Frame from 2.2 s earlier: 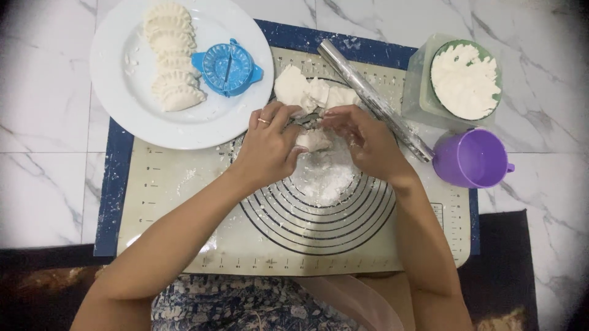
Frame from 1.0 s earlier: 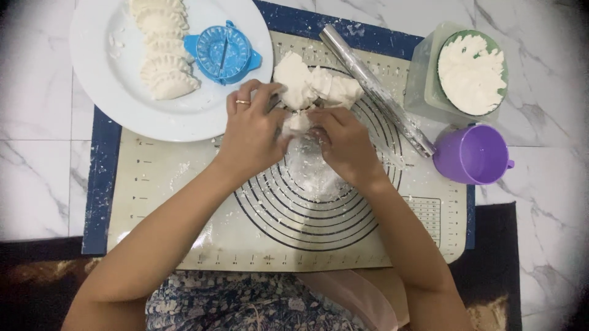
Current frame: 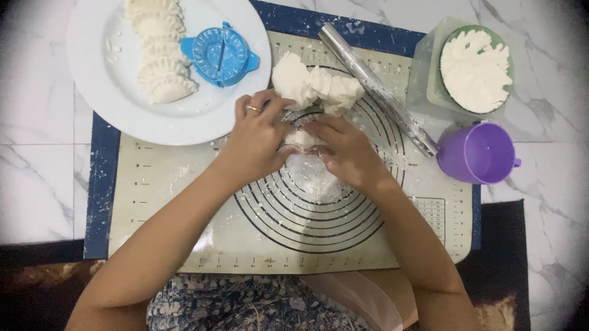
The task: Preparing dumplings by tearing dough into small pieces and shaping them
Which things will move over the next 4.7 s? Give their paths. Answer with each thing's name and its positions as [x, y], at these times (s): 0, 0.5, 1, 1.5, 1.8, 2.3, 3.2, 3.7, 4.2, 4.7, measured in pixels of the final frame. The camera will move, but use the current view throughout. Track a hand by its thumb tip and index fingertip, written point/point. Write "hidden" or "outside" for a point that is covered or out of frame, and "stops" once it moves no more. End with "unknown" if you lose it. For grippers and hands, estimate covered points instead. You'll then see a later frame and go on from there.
small piece of white dough: [302, 139] [304, 133] [328, 152] [307, 134] [310, 140] [316, 137] [311, 136] [312, 139] [310, 136] [308, 130]
left hand: [294, 153]/[289, 131] [298, 137]/[292, 123] [313, 135]/[308, 99] [294, 110]/[288, 80] [301, 150]/[305, 121] [299, 135]/[298, 123] [314, 171]/[302, 124] [309, 160]/[301, 123] [302, 144]/[297, 128] [299, 137]/[298, 126]
right hand: [312, 150]/[306, 133] [316, 145]/[302, 126] [344, 157]/[335, 147] [315, 142]/[313, 121] [331, 159]/[317, 132] [343, 136]/[338, 110] [323, 150]/[308, 122] [330, 157]/[309, 127] [319, 148]/[306, 122] [323, 140]/[306, 120]

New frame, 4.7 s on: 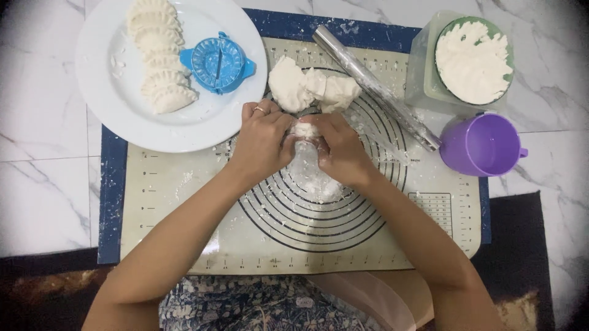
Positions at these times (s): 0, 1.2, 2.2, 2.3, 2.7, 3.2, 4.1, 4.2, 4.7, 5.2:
left hand: [296, 137]/[294, 126] [301, 152]/[297, 127] [303, 143]/[302, 124] [305, 139]/[302, 123] [305, 136]/[300, 126] [300, 132]/[298, 126] [304, 131]/[300, 122] [304, 131]/[302, 120] [313, 153]/[309, 115] [305, 147]/[301, 106]
right hand: [320, 139]/[302, 121] [335, 145]/[310, 127] [317, 149]/[308, 126] [316, 147]/[307, 123] [326, 139]/[307, 121] [323, 132]/[307, 120] [338, 148]/[313, 105] [346, 146]/[315, 112] [317, 159]/[314, 119] [315, 142]/[304, 119]

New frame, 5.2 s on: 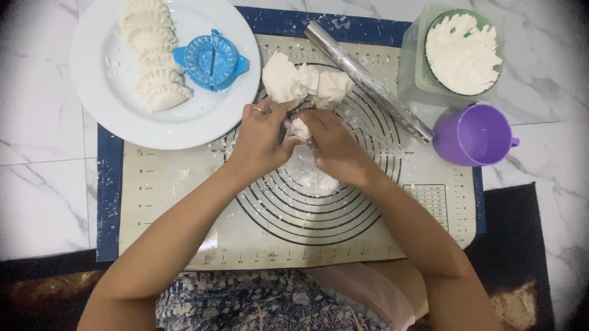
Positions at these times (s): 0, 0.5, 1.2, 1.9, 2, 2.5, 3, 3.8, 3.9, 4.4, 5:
small piece of white dough: [300, 129] [303, 121] [309, 123] [307, 127] [305, 126] [307, 128] [303, 125] [318, 125] [317, 126] [315, 126] [303, 131]
left hand: [300, 145]/[295, 104] [296, 128]/[301, 97] [315, 135]/[308, 110] [297, 143]/[306, 115] [295, 141]/[302, 113] [307, 137]/[292, 126] [298, 135]/[292, 123] [304, 137]/[305, 119] [306, 136]/[303, 120] [304, 137]/[304, 120] [299, 141]/[295, 99]
right hand: [309, 139]/[297, 116] [319, 133]/[303, 110] [322, 133]/[303, 111] [312, 140]/[310, 110] [315, 142]/[309, 114] [318, 139]/[306, 118] [320, 133]/[305, 115] [425, 71]/[471, 33] [426, 72]/[463, 35] [417, 60]/[451, 33] [309, 145]/[298, 122]

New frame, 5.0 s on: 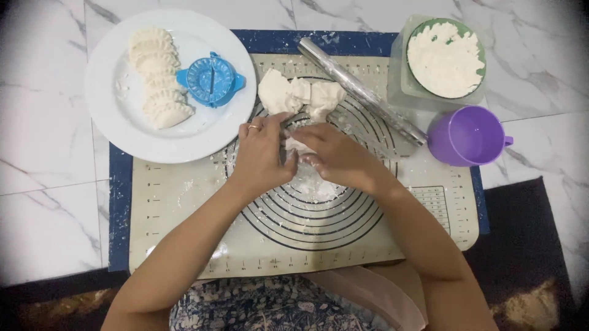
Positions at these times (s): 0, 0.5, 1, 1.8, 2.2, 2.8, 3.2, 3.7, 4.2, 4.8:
left hand: [295, 155]/[288, 116] [292, 150]/[287, 121] [293, 150]/[285, 122] [294, 152]/[292, 132] [297, 144]/[290, 134] [291, 141]/[288, 133] [287, 142]/[284, 124] [300, 163]/[290, 122] [298, 165]/[284, 117] [293, 152]/[287, 120]
right hand: [304, 158]/[292, 137] [315, 148]/[289, 132] [314, 148]/[289, 130] [305, 154]/[296, 132] [307, 146]/[295, 131] [306, 142]/[299, 126] [327, 153]/[297, 135] [309, 160]/[299, 132] [306, 160]/[294, 134] [312, 150]/[290, 133]

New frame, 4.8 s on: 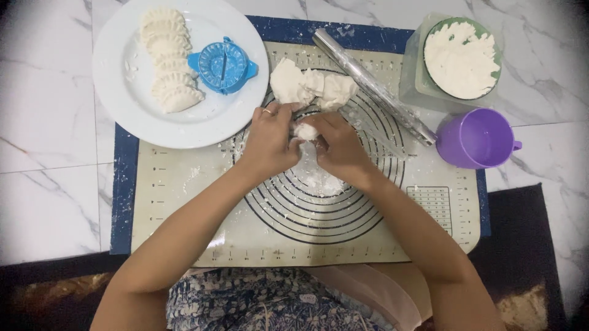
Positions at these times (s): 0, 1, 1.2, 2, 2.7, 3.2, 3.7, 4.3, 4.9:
left hand: [301, 142]/[298, 109] [306, 153]/[293, 122] [307, 149]/[300, 121] [305, 145]/[301, 128] [310, 136]/[299, 135] [304, 134]/[300, 124] [308, 148]/[300, 120] [305, 143]/[301, 129] [305, 137]/[300, 130]
right hand: [321, 141]/[300, 122] [334, 149]/[309, 124] [328, 145]/[311, 139] [324, 151]/[308, 129] [324, 141]/[309, 124] [329, 148]/[309, 121] [318, 145]/[313, 120] [320, 143]/[310, 127] [325, 141]/[312, 125]

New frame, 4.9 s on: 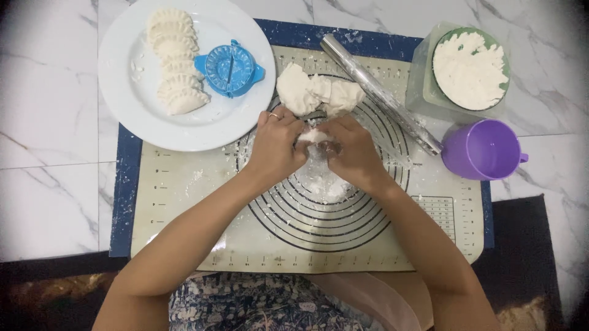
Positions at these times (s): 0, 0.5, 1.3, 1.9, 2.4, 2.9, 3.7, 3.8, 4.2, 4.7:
left hand: [310, 142]/[305, 135] [309, 138]/[304, 130] [312, 139]/[312, 128] [321, 157]/[315, 118] [316, 154]/[316, 122] [306, 156]/[301, 114] [302, 144]/[299, 119] [303, 144]/[299, 126] [305, 137]/[296, 133] [302, 134]/[298, 131]
right hand: [329, 147]/[317, 130] [334, 153]/[318, 128] [335, 153]/[321, 126] [341, 127]/[334, 102] [351, 124]/[341, 101] [316, 154]/[313, 118] [323, 142]/[306, 125] [324, 140]/[308, 125] [323, 138]/[306, 120] [319, 139]/[306, 119]

